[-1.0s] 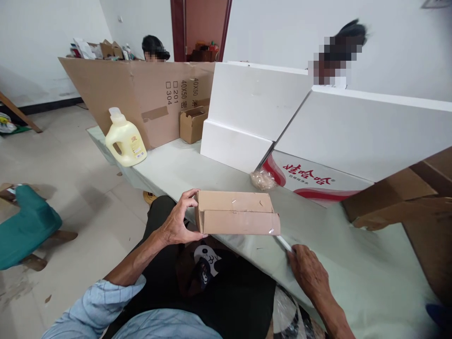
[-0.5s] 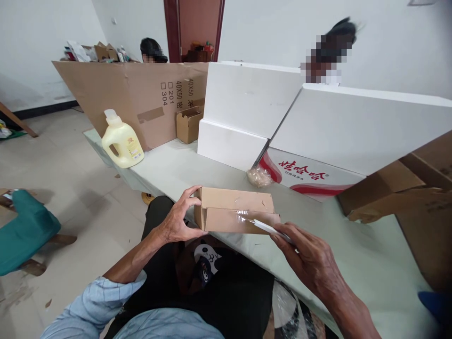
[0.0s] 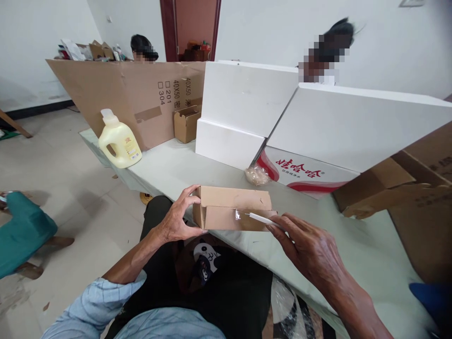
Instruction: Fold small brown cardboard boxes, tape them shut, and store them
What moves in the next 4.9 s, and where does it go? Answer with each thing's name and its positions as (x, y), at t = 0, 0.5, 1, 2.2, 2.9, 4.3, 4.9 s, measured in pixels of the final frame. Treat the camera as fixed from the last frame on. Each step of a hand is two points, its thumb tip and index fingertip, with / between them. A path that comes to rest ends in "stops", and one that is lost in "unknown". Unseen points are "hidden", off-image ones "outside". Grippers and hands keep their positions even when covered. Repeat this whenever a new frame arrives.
white utility knife: (263, 220) (260, 219) (287, 234) (288, 242) stops
left hand: (205, 227)/(202, 202) (204, 226)/(201, 203) (199, 224)/(198, 200) (198, 225)/(201, 194) (211, 221)/(224, 195) (212, 219)/(220, 203) (213, 222)/(221, 196)
right hand: (272, 224)/(266, 217) (272, 224)/(276, 230) (294, 238)/(295, 240) (255, 222)/(253, 213) (236, 212)/(231, 207) unknown

